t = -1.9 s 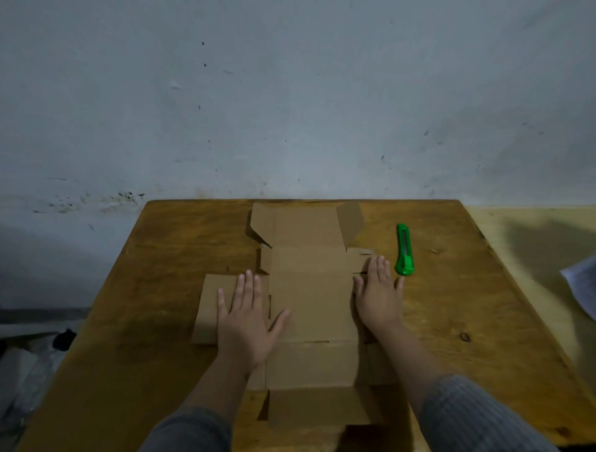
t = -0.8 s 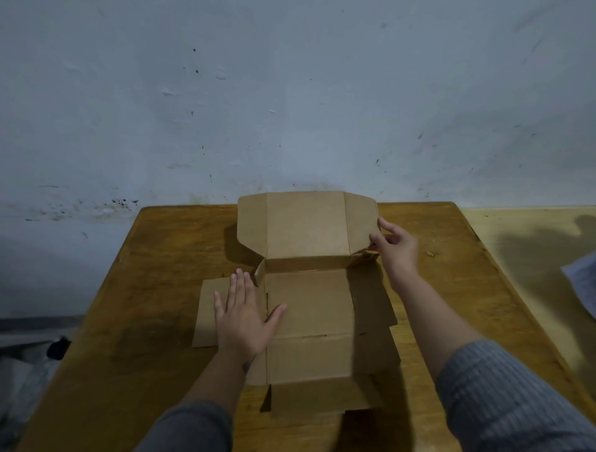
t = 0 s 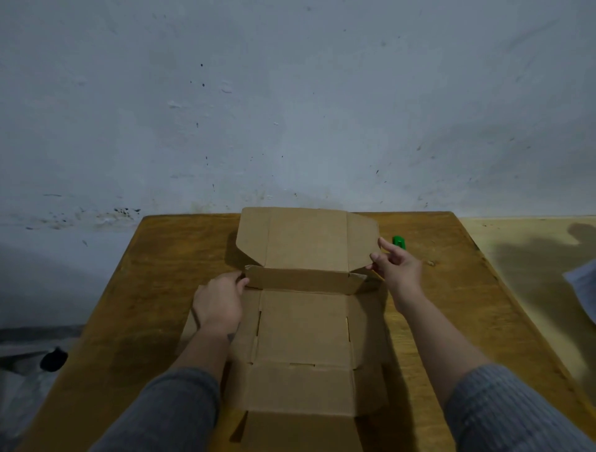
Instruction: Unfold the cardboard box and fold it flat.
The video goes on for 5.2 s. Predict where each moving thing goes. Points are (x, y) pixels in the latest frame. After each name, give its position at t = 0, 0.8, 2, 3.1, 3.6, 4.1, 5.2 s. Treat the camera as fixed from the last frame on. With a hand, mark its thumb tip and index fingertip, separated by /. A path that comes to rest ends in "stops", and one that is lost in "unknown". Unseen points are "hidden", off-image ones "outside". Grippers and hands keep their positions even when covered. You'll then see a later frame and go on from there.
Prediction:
brown cardboard box: (303, 319) (303, 321) (307, 278) (309, 299) (310, 302) (307, 303) (309, 296)
left hand: (243, 274)/(240, 268) (242, 236)/(227, 206) (240, 238)/(236, 203) (261, 287)/(261, 265) (281, 311)/(277, 280) (275, 319)/(274, 290) (285, 322)/(272, 288)
right hand: (375, 255)/(382, 239) (346, 279)/(383, 245) (353, 287)/(366, 263) (370, 291)/(363, 282) (362, 312)/(357, 290) (371, 335)/(363, 309) (382, 298)/(383, 285)

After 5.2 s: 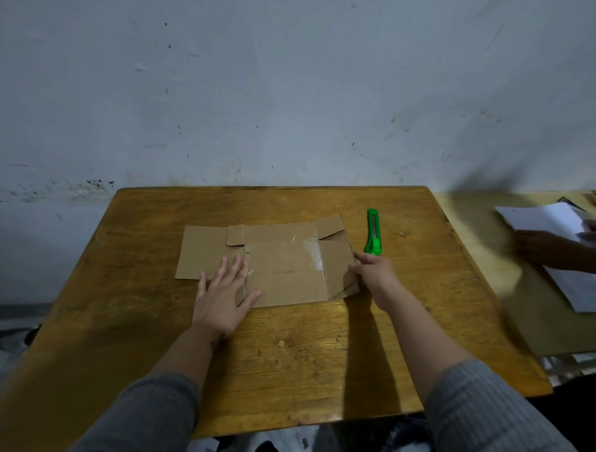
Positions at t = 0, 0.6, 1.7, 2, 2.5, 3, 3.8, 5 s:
brown cardboard box: (282, 263) (272, 263) (263, 264) (261, 264) (261, 263) (264, 264) (283, 256) (284, 258)
left hand: (258, 287)/(246, 256) (258, 287)/(247, 256) (205, 271)/(175, 244) (194, 265)/(152, 252) (198, 269)/(202, 265) (206, 265)/(203, 257) (276, 259)/(274, 243) (273, 256)/(275, 250)
right hand: (351, 264)/(354, 252) (317, 270)/(311, 249) (298, 283)/(298, 255) (297, 283)/(297, 255) (297, 281)/(297, 253) (298, 282)/(297, 256) (299, 282)/(299, 255) (293, 262)/(294, 239)

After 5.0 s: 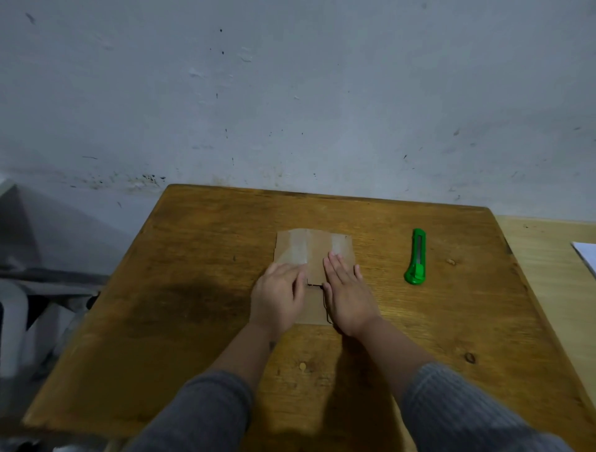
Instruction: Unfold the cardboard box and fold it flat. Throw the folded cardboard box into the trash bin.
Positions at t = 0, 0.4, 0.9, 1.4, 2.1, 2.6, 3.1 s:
brown cardboard box: (315, 275) (313, 272) (312, 274) (313, 269) outside outside outside
left hand: (303, 272)/(306, 265) (309, 270)/(305, 245) (310, 272)/(306, 247) (309, 273)/(288, 250) outside outside outside
right hand: (324, 280)/(327, 255) (326, 280)/(326, 254) (326, 280)/(326, 255) (329, 278)/(328, 255) outside outside outside

